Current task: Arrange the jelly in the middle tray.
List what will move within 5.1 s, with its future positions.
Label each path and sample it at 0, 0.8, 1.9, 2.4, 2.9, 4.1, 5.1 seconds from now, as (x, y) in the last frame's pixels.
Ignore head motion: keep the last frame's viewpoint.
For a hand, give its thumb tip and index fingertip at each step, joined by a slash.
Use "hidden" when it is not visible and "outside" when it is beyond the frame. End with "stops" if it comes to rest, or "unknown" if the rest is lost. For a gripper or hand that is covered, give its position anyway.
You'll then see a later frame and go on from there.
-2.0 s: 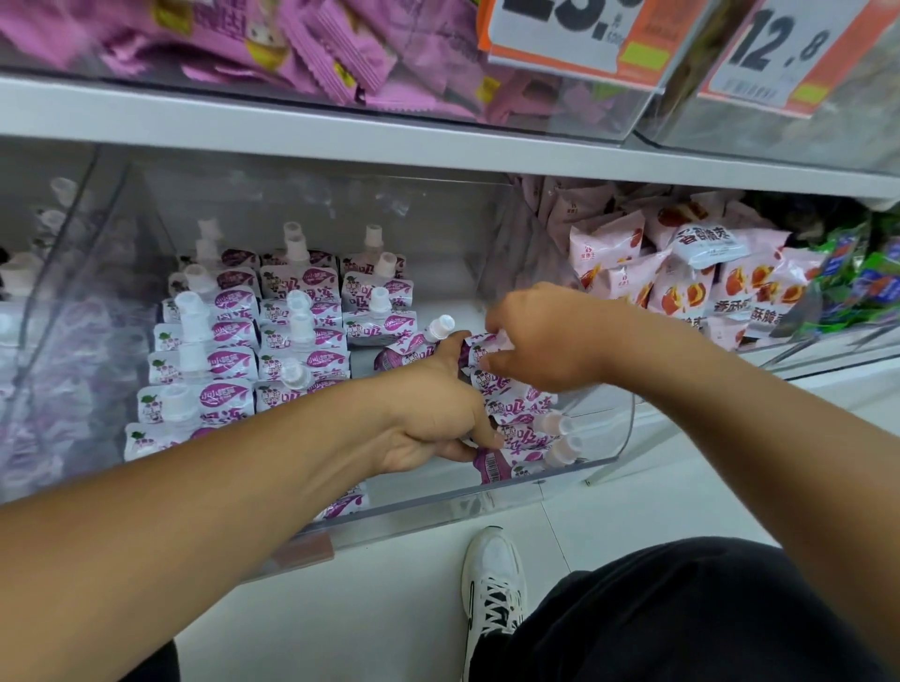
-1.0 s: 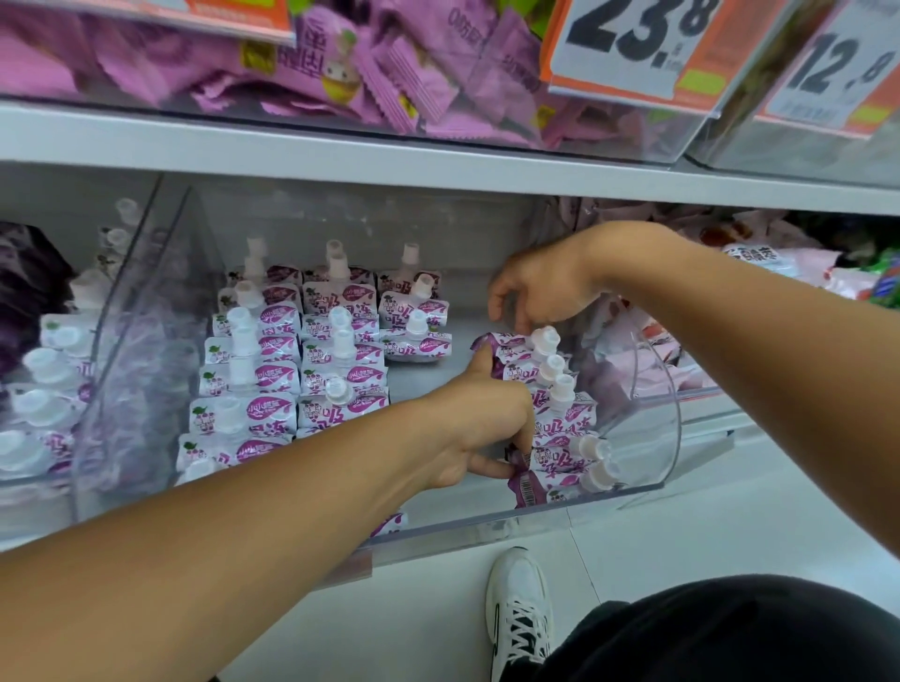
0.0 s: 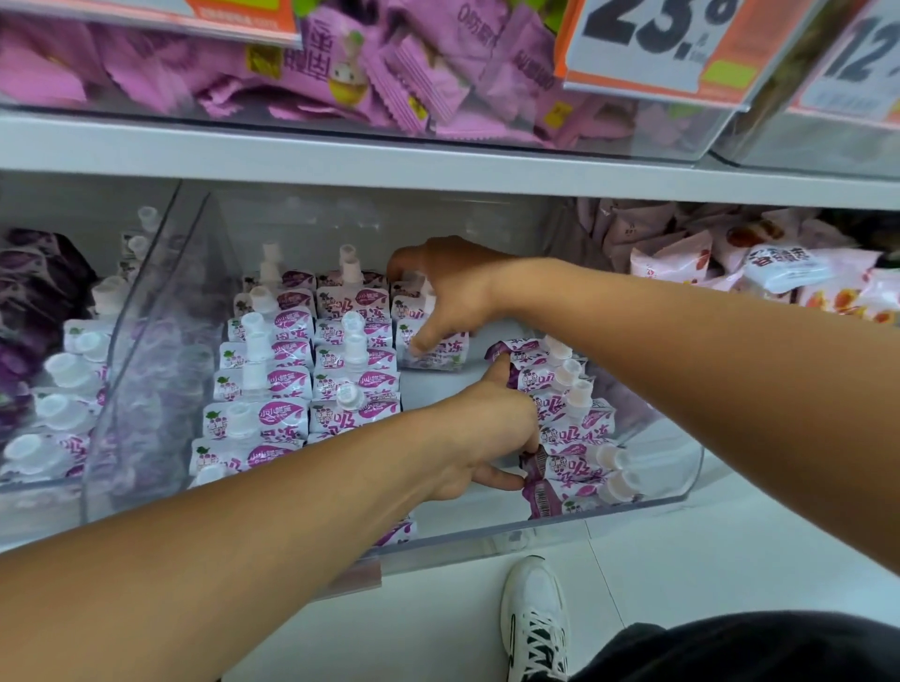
bunch of three jelly pouches: (427, 321) (439, 325) (515, 308) (515, 317) (519, 314) (513, 304) (513, 304)
left hand: (529, 441)/(508, 347) (528, 441)/(512, 346) (478, 328)/(488, 325) (501, 289)/(507, 299) (498, 311)/(521, 308) (526, 360)/(525, 354) (586, 439)/(567, 435)
right hand: (409, 356)/(388, 272) (461, 358)/(406, 283) (519, 290)/(492, 242) (532, 303)/(521, 273) (540, 293)/(538, 268) (538, 337)/(574, 338) (588, 442)/(633, 440)

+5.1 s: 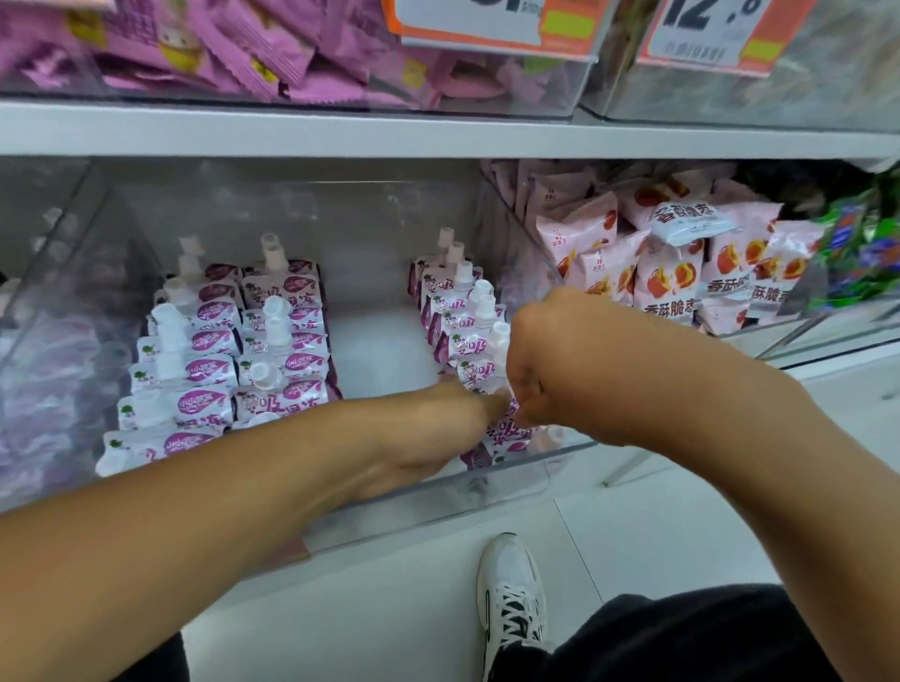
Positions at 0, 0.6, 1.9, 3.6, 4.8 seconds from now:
short row of jelly pouches: (495, 408) (503, 367) (447, 409) stops
long row of jelly pouches: (285, 380) (285, 380) (285, 380) (307, 393) (341, 390)
left hand: (512, 402)/(501, 402) (445, 336)/(506, 386) (238, 472)/(223, 450) (289, 447)/(262, 407) (287, 339)/(285, 346)
right hand: (505, 401)/(539, 392) (474, 310)/(507, 306) (287, 460)/(279, 415) (376, 511)/(281, 449) (330, 276)/(358, 322)

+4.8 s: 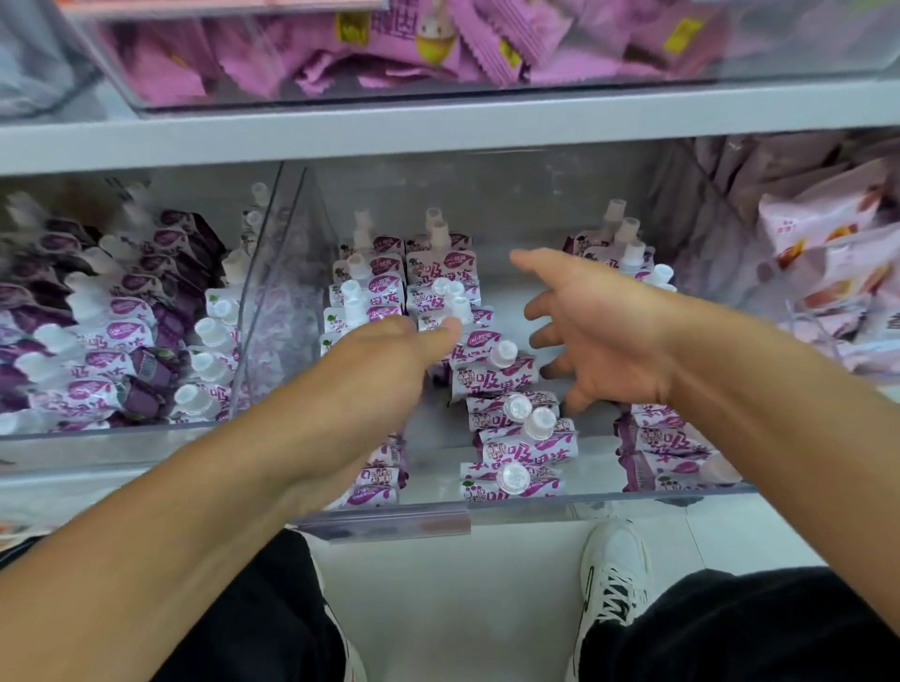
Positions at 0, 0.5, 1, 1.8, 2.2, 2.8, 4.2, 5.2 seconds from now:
right hand: (503, 261)/(513, 303) (533, 284)/(529, 344) (534, 288)/(477, 357) (500, 249)/(480, 320) (536, 243)/(527, 295) (422, 265)/(433, 208) (520, 188)/(479, 267) (551, 238)/(476, 315)

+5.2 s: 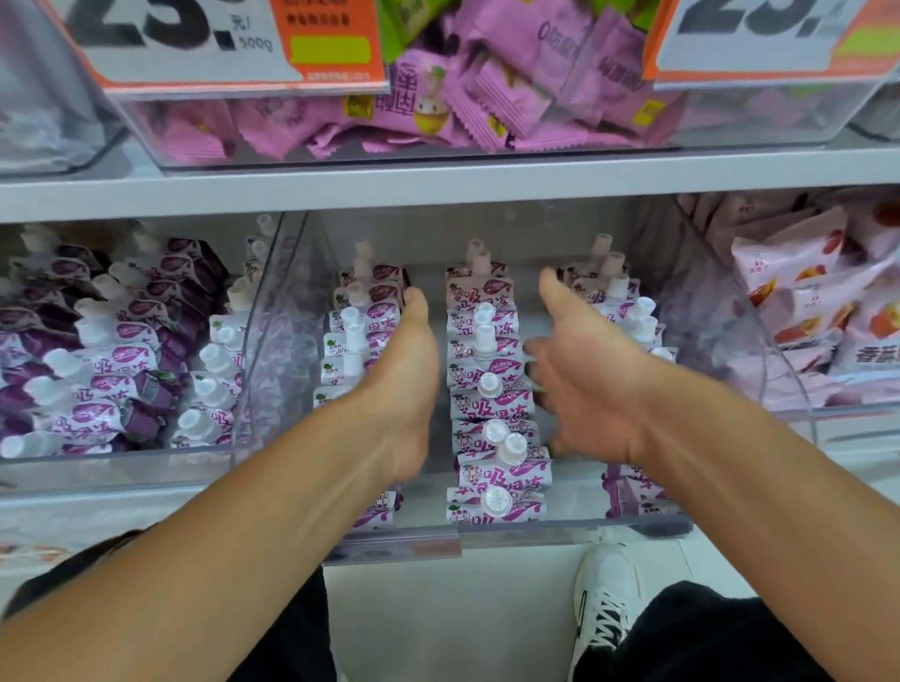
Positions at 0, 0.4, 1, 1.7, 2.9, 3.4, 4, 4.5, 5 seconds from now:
left hand: (431, 287)/(483, 329) (445, 316)/(457, 337) (469, 322)/(486, 386) (431, 299)/(511, 355) (452, 329)/(518, 372) (434, 292)/(512, 337) (426, 258)/(468, 295) (435, 247)/(467, 279) (444, 285)/(511, 335)
right hand: (539, 274)/(469, 344) (517, 299)/(470, 321) (558, 319)/(540, 393) (526, 281)/(467, 335) (536, 323)/(463, 376) (522, 274)/(480, 325) (519, 211)/(504, 291) (530, 183)/(495, 260) (527, 249)/(510, 305)

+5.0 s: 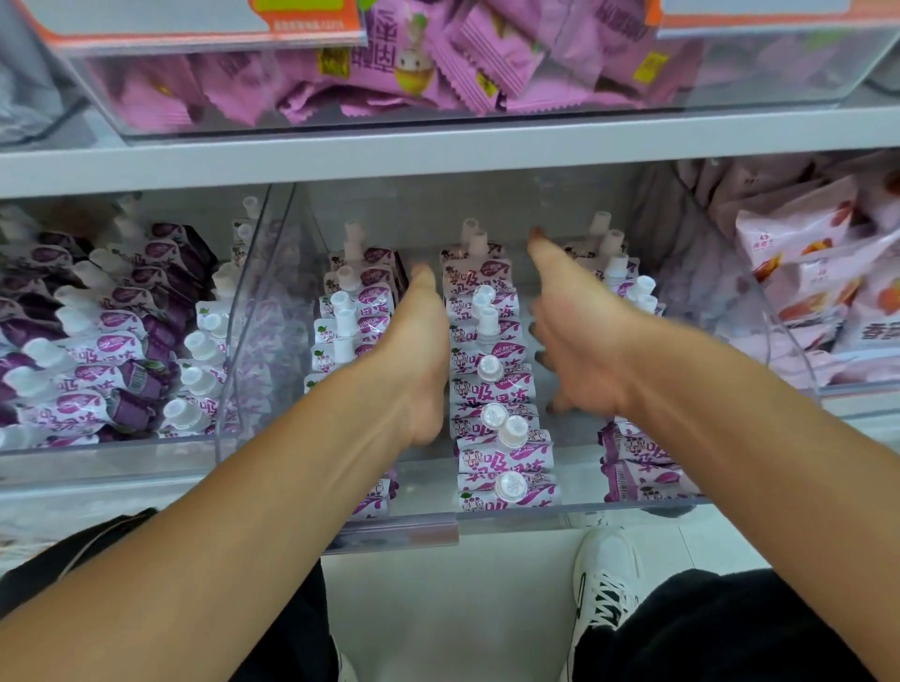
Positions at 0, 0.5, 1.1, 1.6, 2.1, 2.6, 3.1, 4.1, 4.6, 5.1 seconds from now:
left hand: (437, 266)/(507, 317) (447, 292)/(503, 325) (444, 260)/(485, 303) (443, 319)/(509, 346) (458, 321)/(534, 368) (452, 329)/(539, 393) (383, 293)/(408, 334) (433, 202)/(479, 272) (453, 318)/(530, 392) (466, 292)/(479, 416)
right hand: (522, 226)/(506, 286) (557, 274)/(508, 325) (550, 230)/(544, 240) (504, 296)/(457, 343) (540, 293)/(485, 349) (544, 296)/(542, 355) (536, 269)/(520, 325) (510, 200)/(487, 258) (516, 298)/(433, 368) (536, 299)/(480, 392)

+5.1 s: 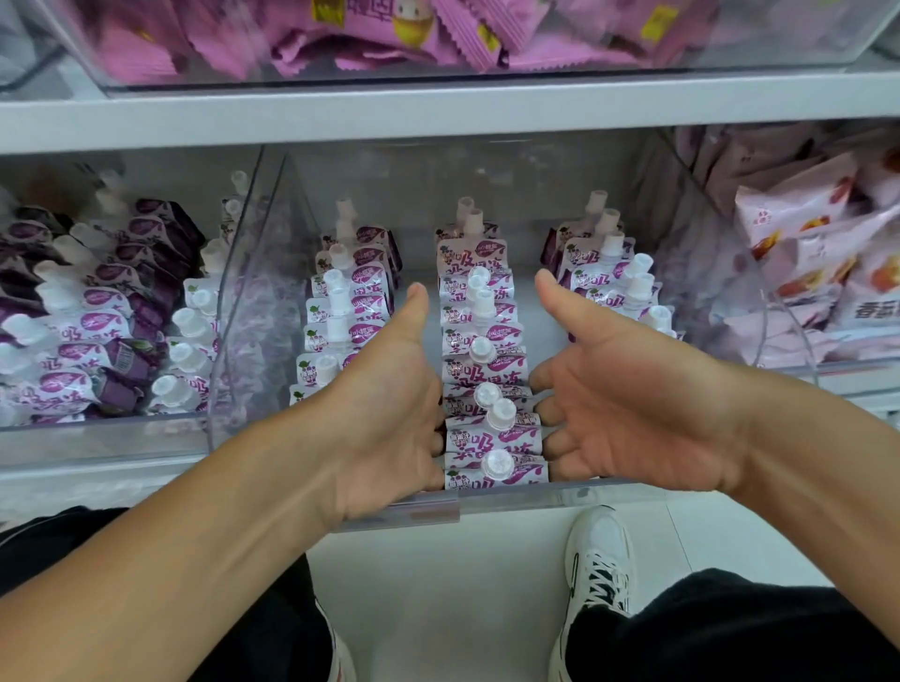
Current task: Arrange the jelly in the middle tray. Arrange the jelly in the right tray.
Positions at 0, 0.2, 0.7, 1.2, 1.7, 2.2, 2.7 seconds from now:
clear plastic tray: (495, 340) (495, 340) (495, 340) (495, 340) (494, 336) (478, 279) (478, 291)
long row of jelly pouches: (485, 364) (484, 364) (490, 369) (494, 507) stops
left hand: (464, 264)/(474, 396) (441, 298)/(482, 383) (447, 287)/(527, 406) (457, 296)/(461, 320) (445, 502)/(430, 480) (435, 374)/(426, 361) (447, 391)/(432, 385)
right hand: (534, 273)/(477, 369) (533, 256)/(540, 364) (537, 281)/(511, 389) (567, 310)/(554, 320) (591, 472)/(599, 463) (601, 356)/(611, 353) (580, 370)/(603, 375)

